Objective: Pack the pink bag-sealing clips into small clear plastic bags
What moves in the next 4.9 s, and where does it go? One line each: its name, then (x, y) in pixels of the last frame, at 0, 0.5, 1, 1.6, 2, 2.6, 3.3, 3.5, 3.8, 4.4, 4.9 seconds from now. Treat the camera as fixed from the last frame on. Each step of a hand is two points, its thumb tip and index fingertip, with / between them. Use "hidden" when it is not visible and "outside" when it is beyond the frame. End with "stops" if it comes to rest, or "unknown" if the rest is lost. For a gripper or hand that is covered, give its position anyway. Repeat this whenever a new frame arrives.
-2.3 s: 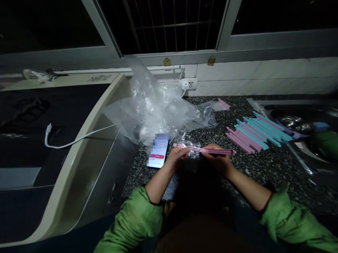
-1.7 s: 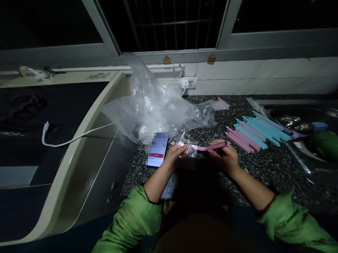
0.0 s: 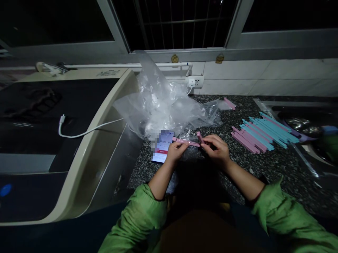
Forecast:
pink bag-sealing clip: (190, 143) (191, 143) (191, 143) (190, 143) (190, 144) (191, 144) (191, 145) (193, 146) (196, 149) stops
small clear plastic bag: (188, 146) (190, 147) (191, 148) (192, 149) (192, 149) (193, 150) (192, 151) (193, 151) stops
left hand: (190, 143)/(188, 147) (193, 145)/(193, 147) (194, 146)/(193, 147) (195, 147)/(195, 148) (195, 147)/(194, 148) (195, 148)/(194, 150) (191, 143)/(188, 146) (192, 144)/(190, 147) (194, 147)/(193, 150) (196, 150)/(193, 154) (194, 146)/(192, 145)
right hand: (202, 143)/(200, 142) (202, 144)/(200, 143) (200, 146)/(197, 144) (199, 146)/(197, 144) (199, 147)/(196, 144) (199, 147)/(196, 145) (198, 148)/(196, 146) (198, 148)/(198, 141) (198, 153)/(198, 150) stops

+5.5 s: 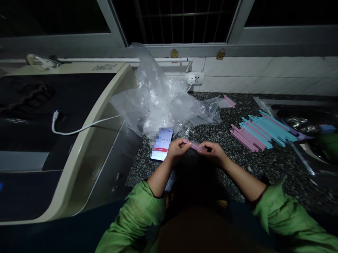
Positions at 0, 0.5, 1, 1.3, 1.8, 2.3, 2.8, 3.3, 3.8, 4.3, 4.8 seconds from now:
pink bag-sealing clip: (195, 146) (197, 141) (201, 137) (198, 141) (195, 140) (194, 139) (198, 140) (226, 122) (236, 102) (230, 102) (230, 104)
small clear plastic bag: (194, 151) (196, 149) (199, 146) (199, 149) (192, 147) (193, 147) (198, 148) (221, 129) (231, 107) (224, 104) (223, 105)
left hand: (192, 143)/(191, 145) (194, 145)/(191, 149) (195, 147)/(188, 155) (197, 148)/(192, 150) (189, 138)/(186, 141) (187, 138)/(185, 140) (196, 144)/(194, 146) (217, 132)/(213, 119) (230, 120)/(231, 111) (229, 118)/(225, 108) (229, 121)/(225, 112)
right hand: (197, 151)/(198, 151) (201, 147)/(201, 147) (205, 142)/(204, 141) (203, 144)/(202, 144) (197, 151)/(198, 151) (200, 145)/(201, 141) (207, 144)/(207, 142) (231, 130)/(233, 130) (240, 111)/(243, 113) (232, 109)/(236, 110) (232, 110)/(236, 112)

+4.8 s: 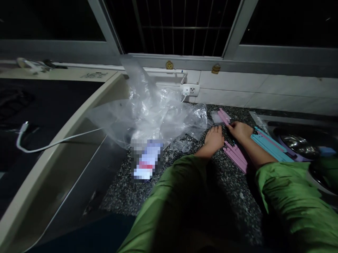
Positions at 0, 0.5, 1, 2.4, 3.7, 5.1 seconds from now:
small clear plastic bag: (182, 145) (182, 145) (181, 145) (188, 168) (192, 166) (194, 158)
left hand: (223, 136)/(219, 126) (214, 164)/(213, 153) (184, 170)/(186, 165) (176, 160)/(178, 160) (176, 160)/(178, 163) (182, 163)/(183, 165)
right hand: (227, 125)/(231, 127) (203, 142)/(204, 142) (188, 144)/(187, 145) (196, 166)/(193, 166) (206, 160)/(205, 162) (205, 159)/(207, 163)

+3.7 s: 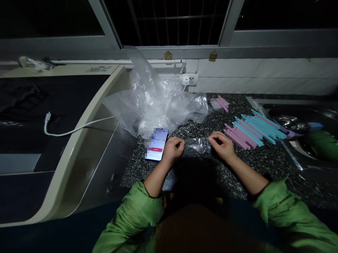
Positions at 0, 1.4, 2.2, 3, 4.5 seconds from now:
small clear plastic bag: (197, 145) (198, 139) (197, 148) (199, 148) (196, 152)
left hand: (183, 142)/(184, 145) (188, 143)/(189, 146) (187, 143)/(186, 145) (192, 148)/(190, 149) (195, 146)/(193, 148)
right hand: (209, 138)/(209, 140) (209, 138)/(210, 142) (206, 141)/(208, 144) (206, 141)/(208, 144) (198, 149)/(201, 152)

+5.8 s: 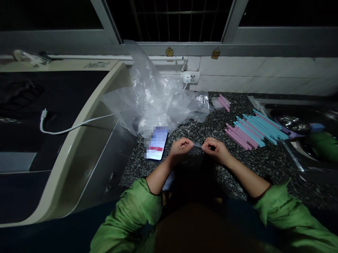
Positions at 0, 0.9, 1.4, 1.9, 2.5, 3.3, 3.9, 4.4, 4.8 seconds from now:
small clear plastic bag: (195, 153) (197, 153) (201, 148) (202, 149) (200, 148) (192, 141) (201, 146) (193, 144) (192, 143)
left hand: (194, 145)/(192, 146) (196, 146)/(195, 148) (199, 150)/(195, 152) (198, 150)/(196, 154) (200, 151)/(196, 155) (188, 139)/(190, 142) (198, 149)/(196, 153) (191, 142)/(191, 145) (190, 142)/(190, 145)
right hand: (202, 147)/(203, 151) (199, 147)/(201, 151) (205, 141)/(207, 145) (205, 141)/(207, 144) (202, 145)/(204, 147) (196, 152)/(198, 155) (205, 141)/(206, 145) (233, 134)/(234, 135) (232, 138)/(234, 137)

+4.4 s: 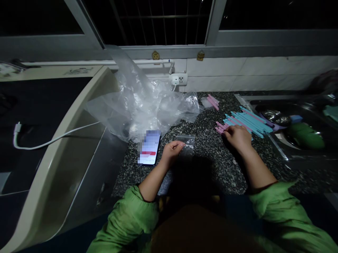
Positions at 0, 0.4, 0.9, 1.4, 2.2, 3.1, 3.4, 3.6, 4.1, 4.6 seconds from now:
small clear plastic bag: (185, 145) (185, 144) (185, 145) (185, 144) (186, 146) (189, 150) stops
pink bag-sealing clip: (221, 131) (220, 131) (215, 136) (215, 136) (204, 136) (189, 146) (187, 148) stops
left hand: (184, 144)/(184, 146) (183, 143)/(183, 146) (183, 144)/(183, 146) (183, 143)/(185, 141) (183, 145)/(185, 145) (187, 147)/(188, 147) (188, 148)/(187, 150) (190, 148)/(188, 150) (188, 144)/(187, 149) (190, 147)/(191, 147)
right hand: (223, 132)/(224, 132) (223, 135)/(225, 135) (220, 138)/(223, 137) (221, 139)/(224, 140) (211, 136)/(213, 137) (197, 146)/(198, 147) (195, 148)/(196, 148) (195, 148)/(196, 148) (194, 148)/(194, 147) (192, 147)/(191, 145)

